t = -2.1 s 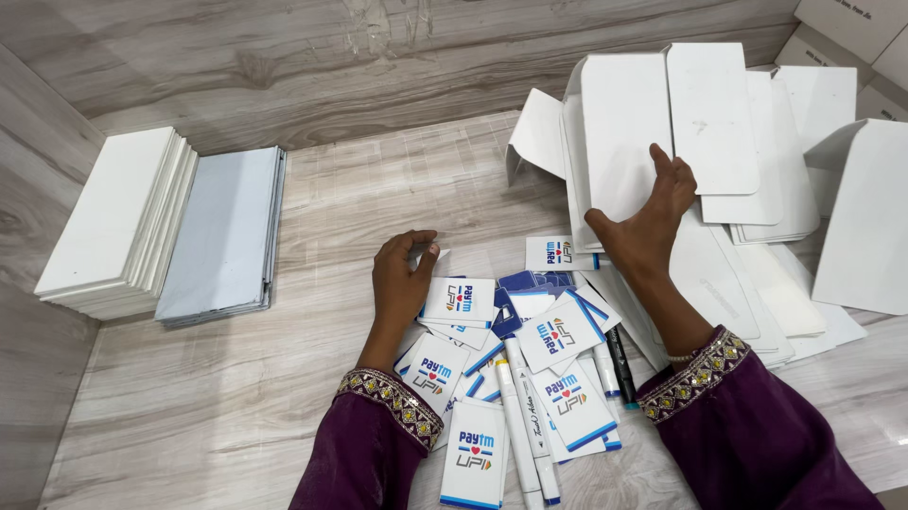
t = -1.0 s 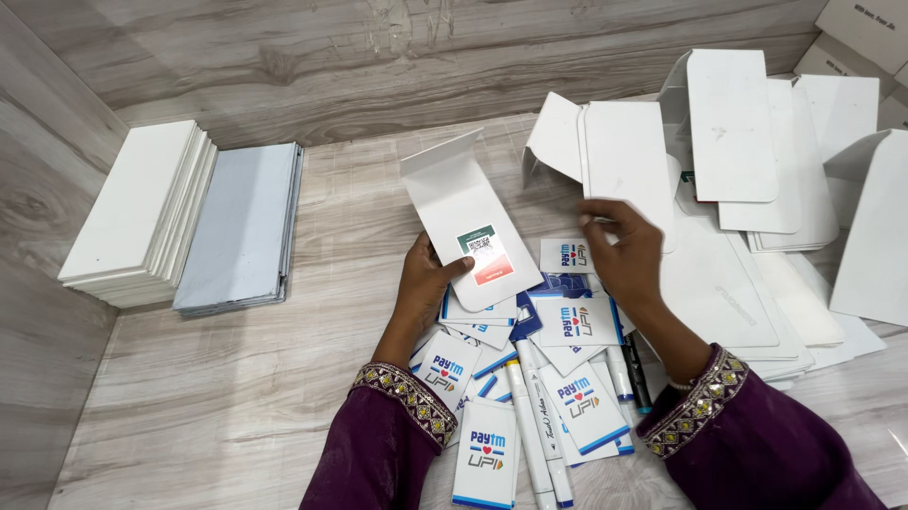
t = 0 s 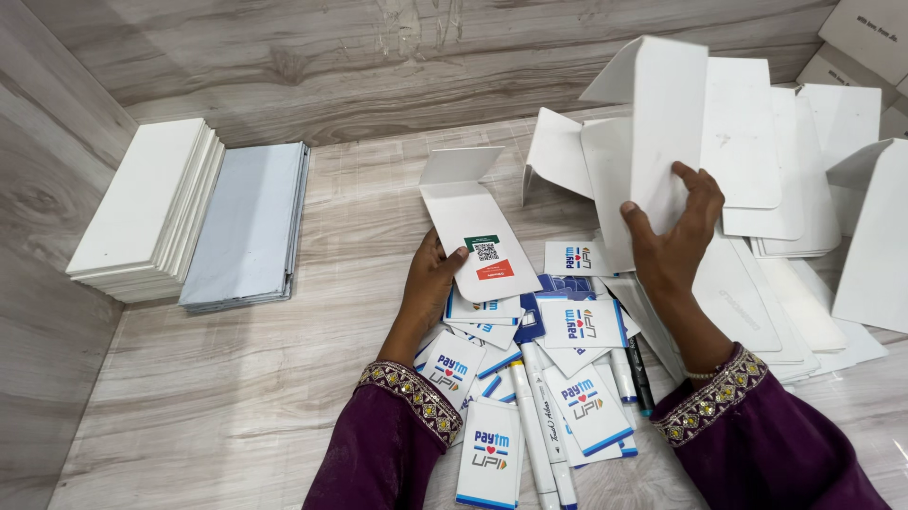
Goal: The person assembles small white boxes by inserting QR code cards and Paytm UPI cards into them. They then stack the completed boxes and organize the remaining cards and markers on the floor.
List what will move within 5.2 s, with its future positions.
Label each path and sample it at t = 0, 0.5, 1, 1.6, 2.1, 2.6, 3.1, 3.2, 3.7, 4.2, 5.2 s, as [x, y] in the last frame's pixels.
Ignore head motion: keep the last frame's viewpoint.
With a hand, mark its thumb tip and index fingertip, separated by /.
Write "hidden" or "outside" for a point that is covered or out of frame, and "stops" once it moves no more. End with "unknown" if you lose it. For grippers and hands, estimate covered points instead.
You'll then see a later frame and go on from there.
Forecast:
white QR code stand: [475, 234] [460, 256] [455, 244] [411, 173] [482, 213] [350, 205] hidden hidden hidden hidden hidden
white QR code stand: [664, 142] [517, 238] [492, 234] [488, 216] [483, 227] [351, 213] [237, 215] [237, 214] [247, 204] [254, 200] [254, 200]
white QR code stand: [607, 177] [607, 177] [607, 177] [607, 177] [607, 177] [607, 177] [607, 177] [607, 177] [607, 177] [607, 177] [577, 193]
left hand: [466, 252]/[450, 224] [452, 243]/[448, 225] [482, 247]/[458, 218] [436, 232]/[367, 216] [416, 249]/[412, 234] [289, 251]/[262, 243] [255, 275]/[223, 265] [260, 276]/[221, 266] [265, 266]/[216, 267] [355, 247]/[333, 229] [434, 256]/[442, 243]
right hand: [625, 209]/[682, 166] [584, 231]/[535, 236] [538, 262]/[537, 251] [566, 238]/[567, 214] [559, 253]/[554, 215] [424, 227]/[432, 205] [283, 268]/[283, 263] [283, 269]/[284, 259] [286, 267]/[301, 239] [434, 257]/[428, 241] [626, 243]/[563, 210]

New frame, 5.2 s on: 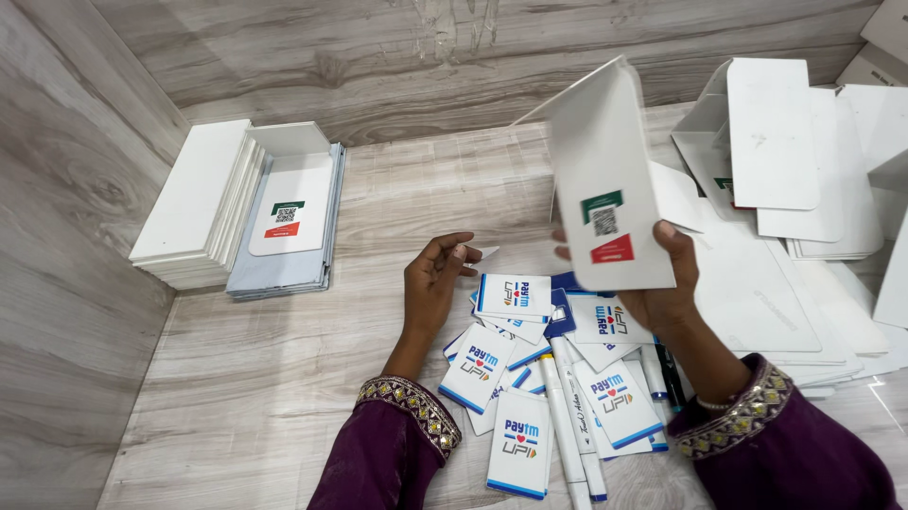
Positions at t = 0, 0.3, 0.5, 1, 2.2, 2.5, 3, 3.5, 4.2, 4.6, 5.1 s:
white QR code stand: [607, 184] [531, 237] [523, 237] [516, 245] [472, 232] [470, 224] [502, 192] [540, 154] hidden hidden hidden
white QR code stand: [675, 195] [675, 195] [675, 195] [629, 175] [528, 245] [515, 246] [508, 233] [541, 205] [338, 214] [238, 225] [245, 215]
left hand: [463, 248]/[470, 236] [501, 270]/[472, 226] [510, 282]/[470, 227] [501, 281]/[480, 242] [503, 281]/[464, 235] [502, 281]/[471, 238] [486, 262]/[474, 240] [502, 273]/[492, 243] [349, 261]/[335, 241] [285, 273]/[250, 273] [303, 262]/[251, 263]
right hand: [659, 233]/[593, 202] [583, 248]/[560, 253] [563, 261]/[545, 272] [639, 239]/[651, 216] [566, 266]/[573, 244] [545, 280]/[559, 245] [554, 276]/[560, 240] [593, 244]/[593, 203] [434, 214]/[433, 213] [321, 268]/[331, 257] [323, 263]/[334, 235]

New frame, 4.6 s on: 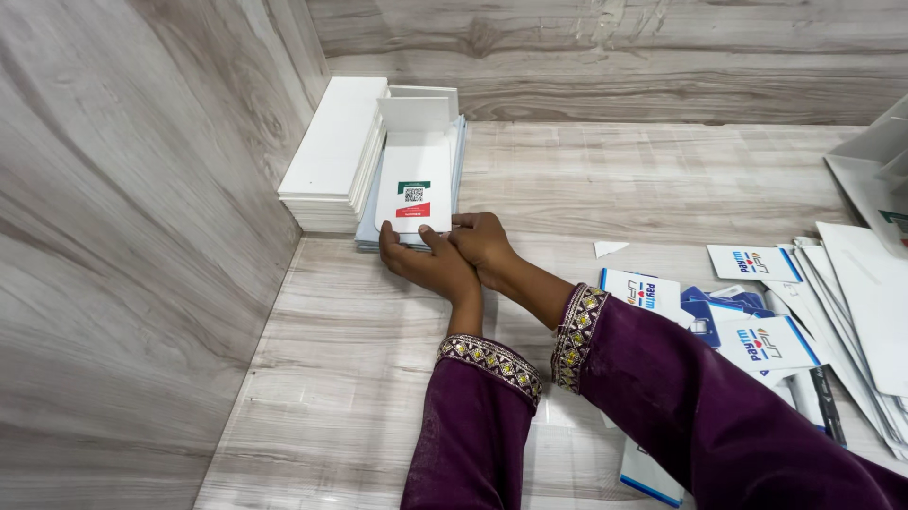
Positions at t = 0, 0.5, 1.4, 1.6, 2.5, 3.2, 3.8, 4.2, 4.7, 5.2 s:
white QR code stand: outside outside outside outside outside outside [821, 183] [703, 235] [673, 239] [670, 239]
left hand: [419, 230]/[385, 225] [433, 223]/[385, 215] [452, 219]/[382, 209] [463, 216]/[397, 208] [648, 242]/[647, 228] [641, 240]/[642, 226] [642, 229]/[641, 209] [669, 255]/[626, 213] [653, 258]/[624, 219] [653, 259]/[625, 220]
right hand: [445, 233]/[450, 223] [445, 227]/[456, 202] [559, 269]/[548, 255] [686, 261]/[674, 245] outside outside [868, 248]/[856, 244] [746, 293]/[723, 311] [904, 261]/outside outside

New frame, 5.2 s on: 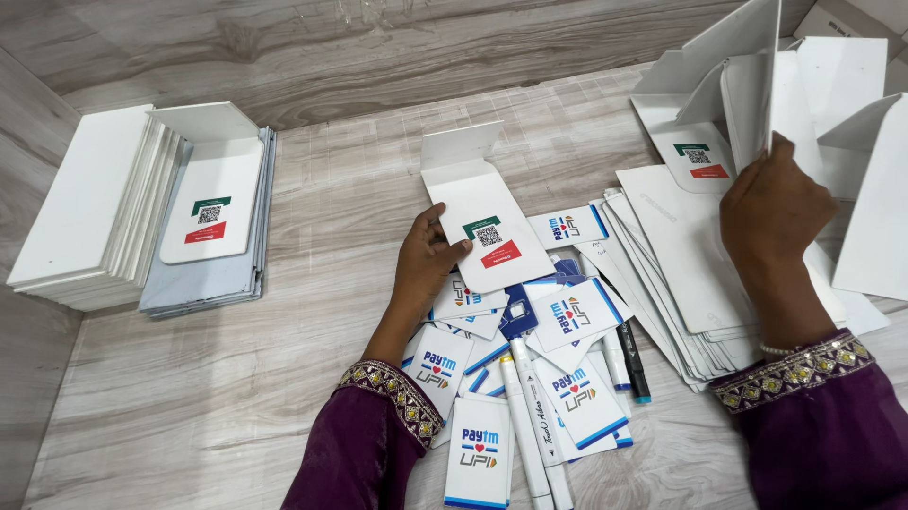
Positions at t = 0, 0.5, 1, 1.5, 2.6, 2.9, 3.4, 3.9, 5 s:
white QR code stand: [482, 220] [476, 229] [434, 189] [563, 208] [263, 149] hidden hidden hidden hidden
white QR code stand: [759, 82] [562, 214] [482, 222] [497, 191] [381, 188] [230, 202] [206, 189] [216, 186] [216, 186]
white QR code stand: [792, 113] [792, 113] [792, 113] [792, 113] [792, 113] [792, 113] [792, 113] [792, 113] [757, 128]
left hand: [469, 244]/[443, 208] [460, 241]/[440, 207] [468, 240]/[436, 205] [492, 233]/[448, 192] [280, 214]/[260, 207] [147, 293]/[156, 271] [160, 251]/[140, 256] [164, 232]/[134, 241] [452, 239]/[453, 223]
right hand: [765, 166]/[773, 153] [649, 203]/[635, 216] [540, 281]/[540, 241] [548, 249]/[559, 216] [445, 189]/[449, 167] [285, 227]/[285, 233] [248, 251]/[254, 252] [313, 275]/[308, 263] [722, 186]/[787, 162]

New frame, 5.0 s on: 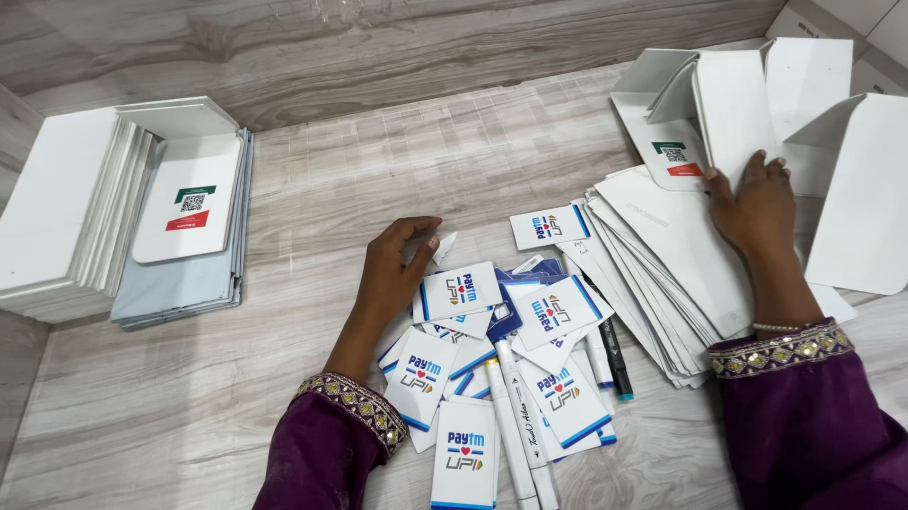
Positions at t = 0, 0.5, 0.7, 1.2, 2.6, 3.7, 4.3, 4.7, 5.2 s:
white QR code stand: [738, 120] [696, 118] [693, 116] [697, 83] [467, 220] [466, 214] [430, 182] [462, 210] [458, 206]
white QR code stand: hidden hidden hidden [658, 138] [688, 125] [615, 138] [478, 208] [467, 214] [464, 210]
left hand: [436, 240]/[437, 223] [430, 239]/[433, 222] [431, 239]/[433, 221] [425, 236]/[429, 218] [465, 260]/[451, 220] [452, 249]/[438, 215] [461, 253]/[439, 211] [424, 228]/[432, 212] [446, 237]/[410, 202]
right hand: [705, 179]/[767, 154] [679, 188]/[722, 168] [674, 194]/[727, 161] [685, 164]/[765, 122] [672, 178]/[734, 135] [708, 150]/[631, 144] [498, 309]/[496, 237] [536, 263]/[499, 231] [537, 238]/[532, 190]

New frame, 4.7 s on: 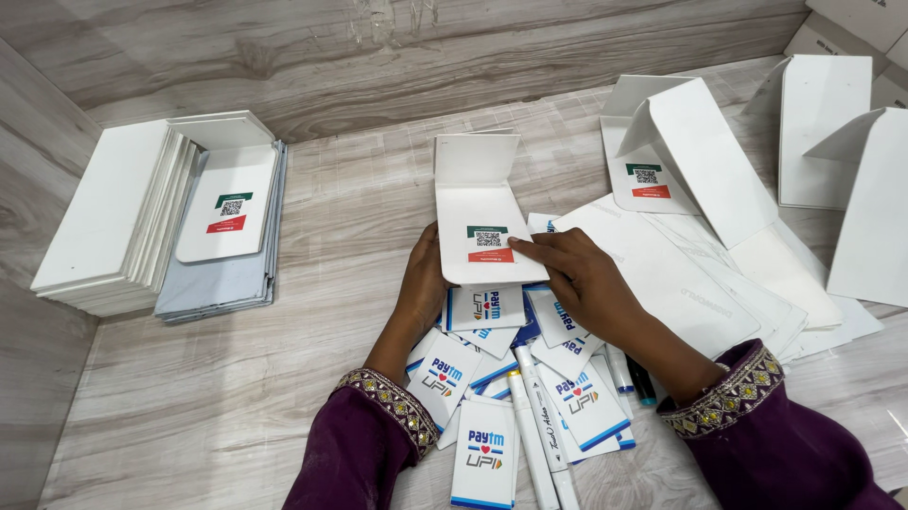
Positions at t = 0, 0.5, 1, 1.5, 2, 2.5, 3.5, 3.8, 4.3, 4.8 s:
white QR code stand: [485, 222] [482, 219] [471, 193] [423, 166] [227, 214] [203, 203] [215, 198] stops
white QR code stand: [709, 156] [709, 156] [709, 156] [709, 156] [709, 156] [709, 156] [709, 156] [688, 142] [690, 132] [540, 192]
left hand: [444, 235]/[451, 221] [465, 244]/[431, 210] [458, 239]/[442, 219] [388, 244]/[379, 228] [181, 303]/[177, 292] [190, 258]/[165, 268] [315, 232]/[289, 207] [389, 236]/[399, 221] [403, 241]/[415, 230] [426, 242]/[427, 219]
right hand: [550, 270]/[516, 239] [552, 246]/[547, 201] [509, 239]/[513, 227] [449, 190]/[464, 166] [253, 245]/[254, 249] [235, 263]/[257, 245] [419, 251]/[414, 220] [644, 186]/[676, 149] [731, 188]/[732, 187] [595, 210]/[585, 211]

